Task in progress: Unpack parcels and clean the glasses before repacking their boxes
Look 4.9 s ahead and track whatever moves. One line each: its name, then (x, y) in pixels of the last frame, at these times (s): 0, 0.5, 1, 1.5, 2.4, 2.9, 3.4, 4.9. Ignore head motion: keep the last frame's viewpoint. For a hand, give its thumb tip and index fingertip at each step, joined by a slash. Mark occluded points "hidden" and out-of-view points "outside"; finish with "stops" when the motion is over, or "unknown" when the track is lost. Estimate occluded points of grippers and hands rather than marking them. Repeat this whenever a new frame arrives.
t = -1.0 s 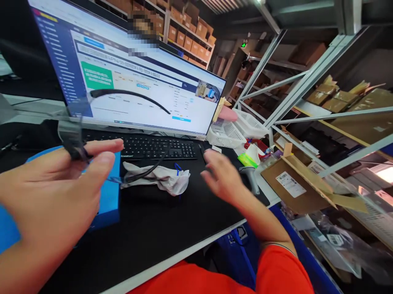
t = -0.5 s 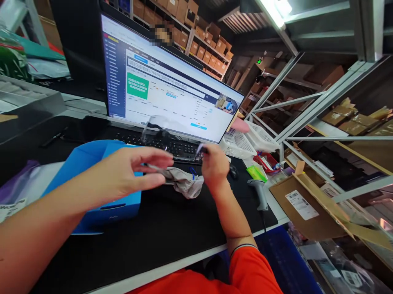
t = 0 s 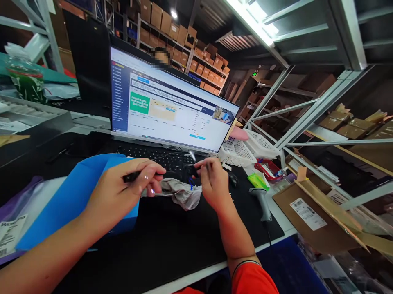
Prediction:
black-framed glasses: (172, 167) (184, 163) (233, 184) (212, 197) (200, 218) (195, 224) (201, 217) (170, 234)
grey drawstring pouch: (179, 193) (179, 193) (175, 185) (181, 189) (179, 193) (169, 203) (190, 202) (157, 207)
left hand: (163, 164)/(162, 177) (170, 168)/(161, 169) (195, 200)/(187, 202) (189, 200)/(185, 206) (185, 209)/(179, 219) (178, 202)/(184, 202) unknown
right hand: (200, 169)/(199, 168) (208, 165)/(201, 167) (252, 195)/(244, 195) (232, 208)/(224, 207) (219, 224)/(210, 219) (215, 231)/(206, 224) (215, 227)/(210, 221) (193, 241)/(183, 231)

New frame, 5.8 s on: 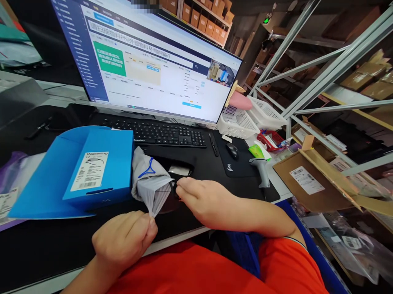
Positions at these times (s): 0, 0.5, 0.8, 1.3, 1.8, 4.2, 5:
grey drawstring pouch: (150, 180) (154, 175) (155, 174) (160, 181) (162, 166) (164, 175) (168, 163)
left hand: (151, 213)/(150, 227) (150, 207)/(152, 221) (155, 206)/(154, 212) (153, 179)/(157, 169) (158, 187)/(150, 180) unknown
right hand: (179, 201)/(173, 201) (176, 196)/(167, 187) (173, 186)/(169, 184) (174, 197)/(175, 196) (176, 181)/(172, 184) (219, 163)/(216, 162) (163, 186)/(150, 156)

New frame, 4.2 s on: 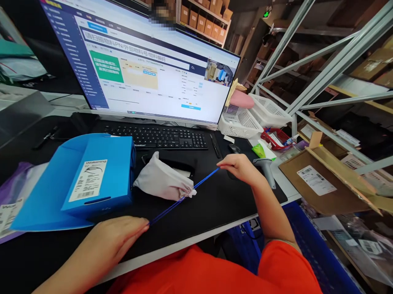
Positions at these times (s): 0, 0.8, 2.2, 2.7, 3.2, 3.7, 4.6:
grey drawstring pouch: (163, 180) (166, 168) (166, 200) (173, 196) (176, 192) (170, 197) hidden
black zippered glasses case: (178, 169) (178, 169) (178, 169) (177, 190) (182, 196) (172, 195) (173, 201)
right hand: (219, 166)/(216, 165) (163, 192)/(148, 162) (172, 210)/(158, 196) (196, 221)/(183, 213) (195, 216)/(188, 200) (183, 220)/(168, 180) (175, 207)/(162, 187)

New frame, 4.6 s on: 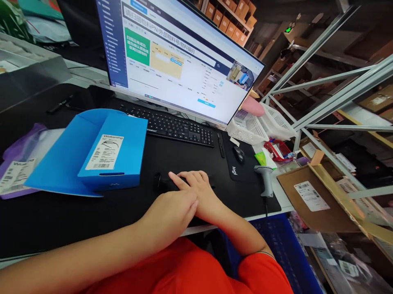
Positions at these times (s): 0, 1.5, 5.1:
black zippered glasses case: (178, 189) (195, 188) (217, 204)
left hand: (190, 198)/(184, 213) (185, 195)/(186, 160) unknown
right hand: (178, 196)/(170, 174) (225, 170)/(210, 168) (238, 186)/(208, 170)

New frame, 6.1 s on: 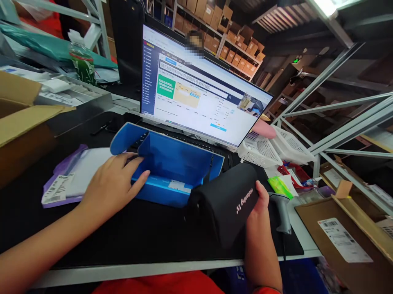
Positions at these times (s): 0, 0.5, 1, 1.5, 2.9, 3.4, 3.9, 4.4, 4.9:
black zippered glasses case: (224, 203) (188, 177) (195, 177) (168, 178) (173, 184) hidden hidden hidden hidden
blue glasses box: (172, 171) (165, 162) (161, 165) (160, 168) (166, 177) (159, 207) (164, 204) (168, 205) (173, 186)
left hand: (146, 171)/(144, 162) (147, 186)/(141, 162) (153, 187)/(135, 155) (151, 187)/(139, 155) unknown
right hand: (252, 180)/(228, 177) (213, 175)/(221, 164) (211, 178)/(223, 177) (187, 168)/(194, 171) (210, 175)/(212, 159) (205, 228)/(195, 201) (200, 216)/(192, 210) (215, 222)/(218, 167) (188, 207)/(203, 165)

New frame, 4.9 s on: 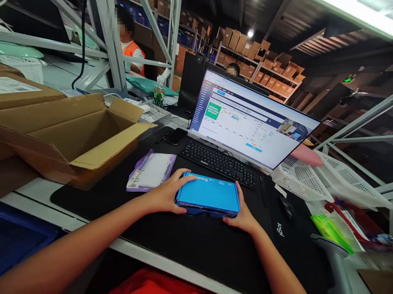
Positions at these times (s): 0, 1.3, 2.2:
blue glasses box: (209, 196) (217, 199) (230, 217)
left hand: (183, 214)/(196, 178) (214, 201)/(206, 179) (148, 164)/(142, 172)
right hand: (222, 220)/(237, 181) (258, 192)/(248, 187) (249, 200)/(246, 194)

